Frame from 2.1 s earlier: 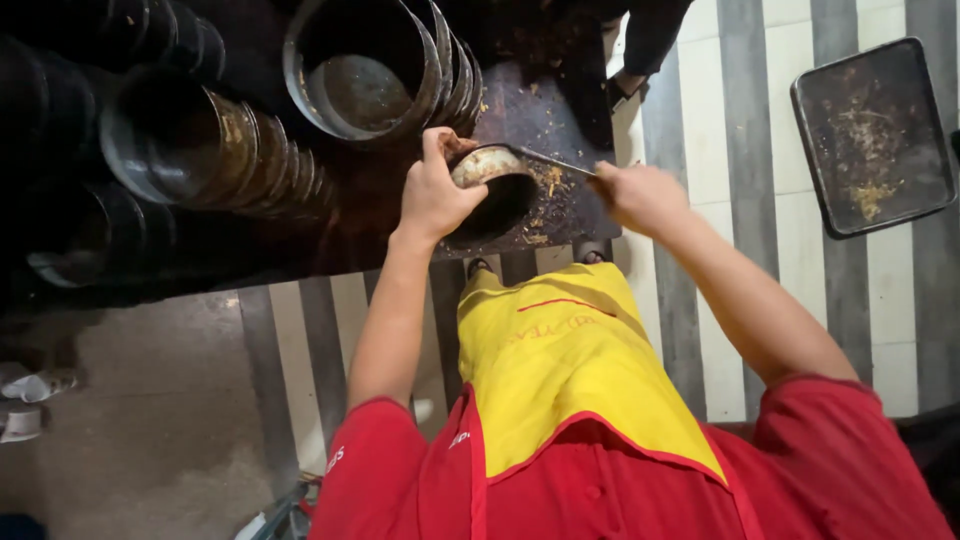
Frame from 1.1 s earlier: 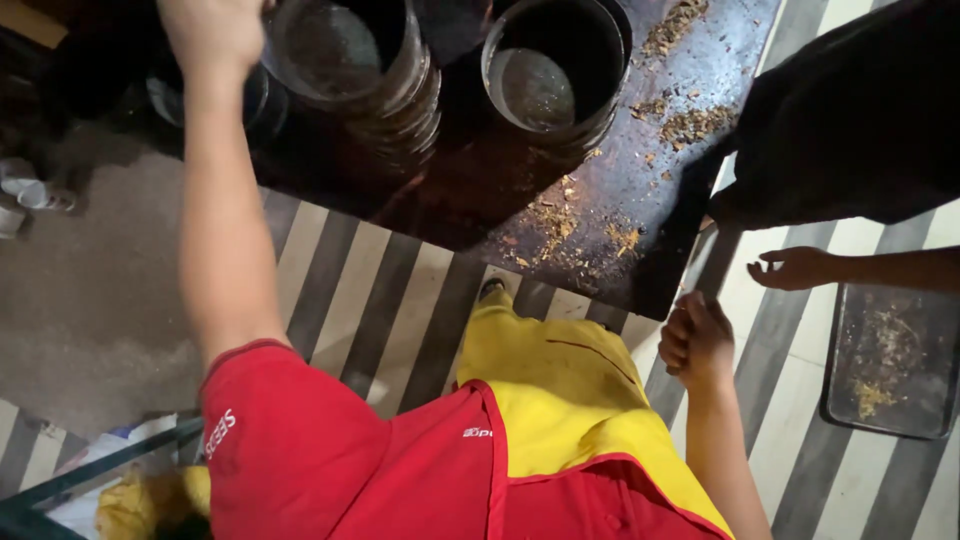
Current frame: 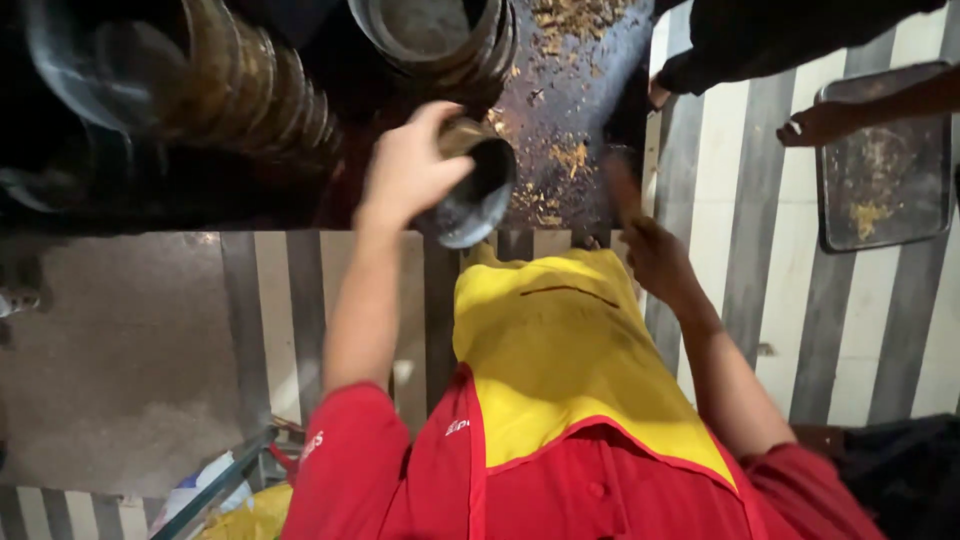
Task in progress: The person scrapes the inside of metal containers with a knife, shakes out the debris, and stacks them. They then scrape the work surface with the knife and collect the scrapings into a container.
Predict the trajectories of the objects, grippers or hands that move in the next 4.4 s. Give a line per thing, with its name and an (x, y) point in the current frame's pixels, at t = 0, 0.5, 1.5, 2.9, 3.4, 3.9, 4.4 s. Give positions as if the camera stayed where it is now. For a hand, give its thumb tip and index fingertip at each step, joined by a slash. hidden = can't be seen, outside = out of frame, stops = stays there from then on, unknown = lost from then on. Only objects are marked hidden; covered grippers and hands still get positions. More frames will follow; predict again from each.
flat metal scraping knife: (624, 198) (578, 177) (606, 159) (584, 172) (569, 191) (638, 147) (608, 111)
round metal baking tin: (466, 183) (525, 172) (566, 149) (556, 139) (552, 152) (547, 128) (526, 110)
left hand: (457, 158)/(449, 94) (532, 146)/(524, 103) (556, 139)/(572, 101) (555, 135)/(547, 94) (541, 159)/(535, 109) (536, 154)/(517, 126) (505, 150)/(482, 131)
right hand: (626, 231)/(624, 228) (589, 202)/(594, 192) (596, 203)/(597, 203) (596, 205)/(600, 186) (596, 210)/(595, 203) (618, 160)/(615, 171) (600, 153)/(606, 158)

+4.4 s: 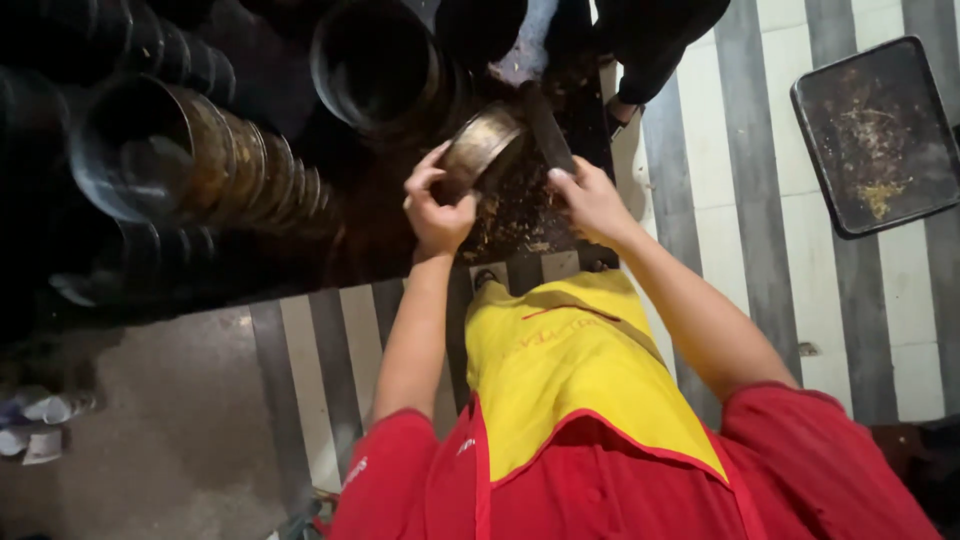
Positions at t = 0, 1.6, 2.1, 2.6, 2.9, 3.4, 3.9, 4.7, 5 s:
flat metal scraping knife: (550, 138) (501, 166) (555, 178) (560, 195) (572, 193) (578, 209) (518, 210) (526, 218) (536, 195)
round metal baking tin: (480, 150) (433, 192) (182, 162) (127, 157) (97, 154) stops
round metal baking tin: (375, 63) (375, 63) (375, 63) (375, 63) (375, 63) (442, 222) (486, 202) (486, 198) (487, 194)
left hand: (465, 186)/(437, 173) (432, 198)/(441, 173) (67, 173)/(60, 177) unknown
right hand: (552, 175)/(559, 179) (511, 215)/(518, 216) (565, 211)/(568, 219) (571, 227)/(575, 237) (580, 225)/(582, 236) (593, 238)/(594, 234) (539, 217)/(538, 205) (544, 233)/(549, 209) (540, 229)/(546, 220)

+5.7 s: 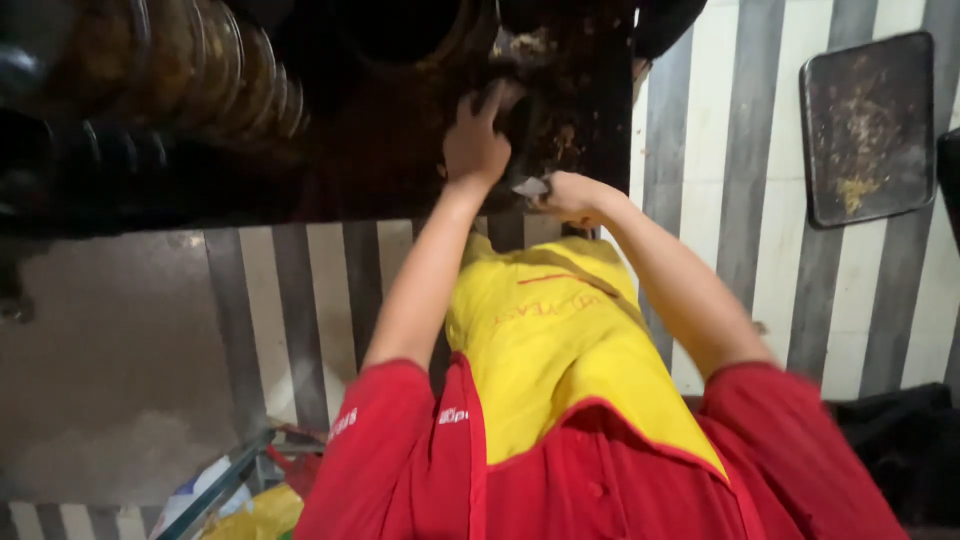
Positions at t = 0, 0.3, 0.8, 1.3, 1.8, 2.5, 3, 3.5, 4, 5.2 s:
flat metal scraping knife: (534, 187) (557, 135) (557, 179) (554, 166) (559, 147) (600, 61) (546, 155) (620, 135) (562, 175) (513, 158)
round metal baking tin: (507, 135) (505, 143) (521, 134) (527, 141) (524, 128) (523, 82) (464, 42) hidden hidden outside
tall stack of stained metal tins: (165, 67) (165, 67) (165, 67) (165, 67) (165, 67) (165, 67) (165, 67) (165, 67) (165, 67) (298, 40)
left hand: (494, 126)/(497, 75) (503, 132)/(476, 85) (496, 125)/(517, 80) (507, 138)/(512, 76) (502, 139)/(482, 92) (511, 114)/(471, 90) (386, 71)/(402, 54) unknown
right hand: (564, 185)/(565, 172) (568, 181)/(561, 161) (587, 183)/(588, 168) (578, 177)/(578, 156) (574, 175)/(575, 153) (574, 106)/(572, 124) (564, 180)/(549, 200) (624, 173)/(609, 187) (556, 198)/(543, 209) (298, 149)/(297, 116)

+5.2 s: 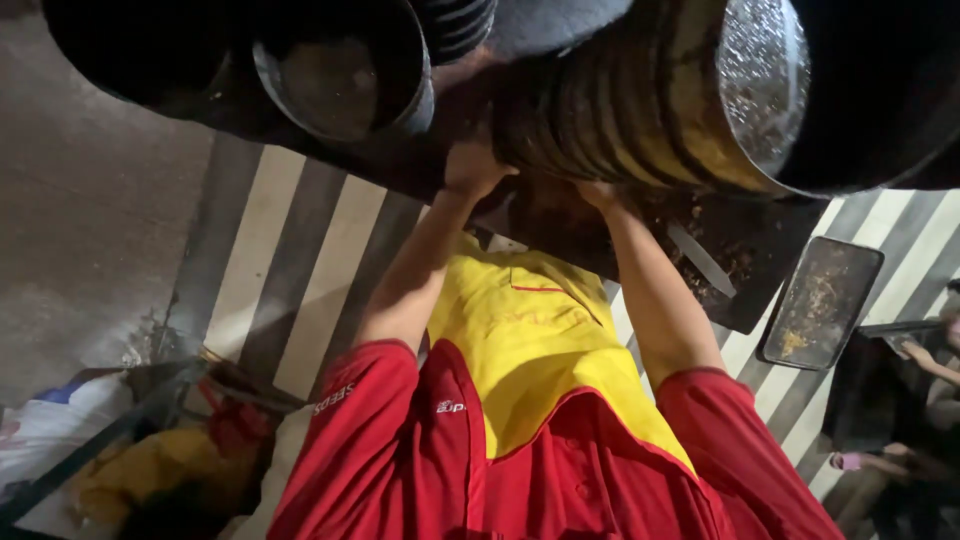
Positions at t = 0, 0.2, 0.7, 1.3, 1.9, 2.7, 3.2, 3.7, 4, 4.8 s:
round metal baking tin: (825, 75) (846, 87) (849, 110) (833, 112) (799, 105) (787, 72) (754, 64) (720, 50) (699, 44) (716, 13)
tall stack of stained metal tins: (653, 105) (657, 103) (666, 115) (653, 117) (637, 117) (626, 100) (616, 98) (603, 105) (595, 101) (615, 106)
left hand: (517, 173)/(487, 100) (522, 179)/(492, 95) (535, 175)/(506, 82) (534, 178)/(506, 88) (529, 166)/(534, 70) (541, 169)/(546, 67) (531, 165)/(539, 60) (544, 162)/(544, 61) (541, 160)/(533, 56) (570, 165)/(548, 28)
right hand: (558, 179)/(563, 144) (568, 182)/(572, 143) (588, 191)/(593, 148) (592, 192)/(595, 149) (596, 165)/(585, 143) (594, 191)/(602, 161) (591, 189)/(602, 151) (600, 185)/(631, 131) (595, 183)/(639, 118) (623, 184)/(667, 109)

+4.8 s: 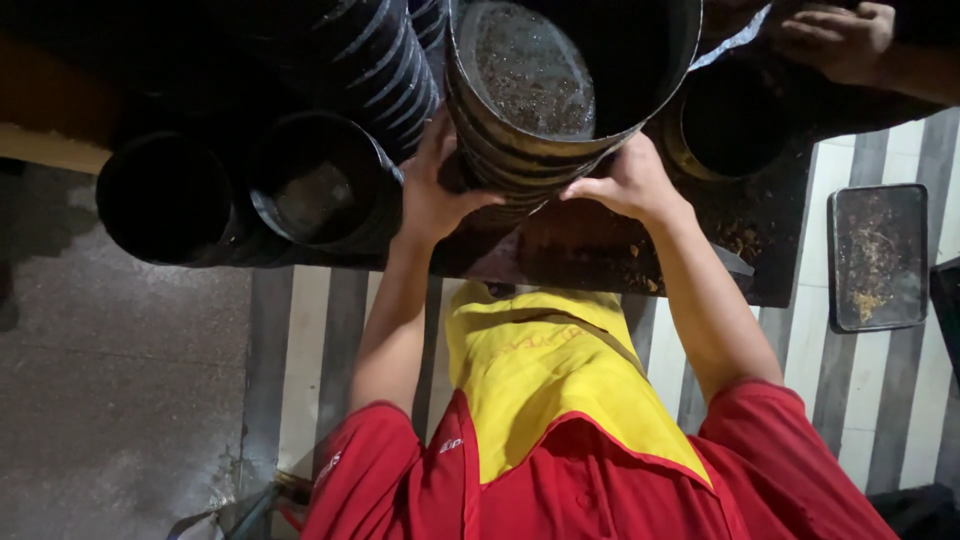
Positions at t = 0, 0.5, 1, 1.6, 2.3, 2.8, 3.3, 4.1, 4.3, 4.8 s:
flat metal scraping knife: (729, 260) (729, 260) (729, 260) (729, 260) (729, 260) (729, 260) (729, 260) (703, 235) (728, 254) (806, 317)
round metal baking tin: (574, 42) (562, 31) (572, 28) (577, 40) outside outside hidden hidden hidden hidden
tall stack of stained metal tins: (528, 138) (518, 142) (532, 141) (524, 134) (523, 36) outside outside (516, 37) hidden hidden
left hand: (507, 197)/(447, 100) (500, 183)/(448, 92) (506, 174)/(439, 66) (451, 182)/(465, 163) (463, 145)/(469, 137) (464, 97)/(474, 95) (459, 99)/(469, 96) (505, 255)/(517, 252) (549, 281)/(559, 275) (609, 310)/(621, 307)
right hand: (562, 198)/(577, 125) (566, 192)/(599, 78) (579, 185)/(617, 61) (589, 163)/(565, 181) (547, 96)/(528, 107) (555, 28)/(527, 38) (534, 143)/(530, 140) (727, 244)/(736, 234) (739, 261)/(749, 255) (810, 338)/(819, 329)

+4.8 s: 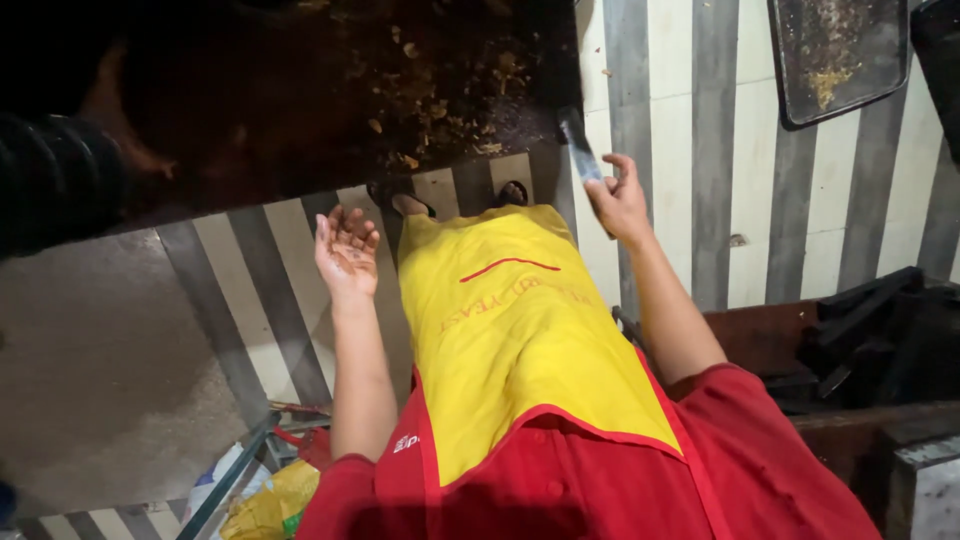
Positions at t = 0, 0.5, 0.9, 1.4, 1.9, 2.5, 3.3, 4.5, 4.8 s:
flat metal scraping knife: (583, 156) (589, 184) (615, 144) (577, 86) (702, 149) (476, 146) (464, 138) (455, 148) (464, 117)
round metal baking tin: outside outside outside outside outside (341, 135) (427, 69) (422, 85) (418, 80)
left hand: (317, 221)/(338, 212) (339, 239)/(360, 230) (338, 231)/(359, 221) (324, 279)/(342, 264) (261, 69)/(265, 60) (336, 86)/(341, 49) (427, 55)/(442, 14) (415, 75)/(411, 20) (417, 101)/(404, 32)
right hand: (591, 180)/(604, 166) (596, 205)/(594, 218) (638, 171)/(624, 178) (604, 97)/(616, 113) (705, 166)/(707, 175) (534, 171)/(522, 144) (493, 145)/(490, 133) (494, 152)/(496, 148) (480, 134)/(487, 113)

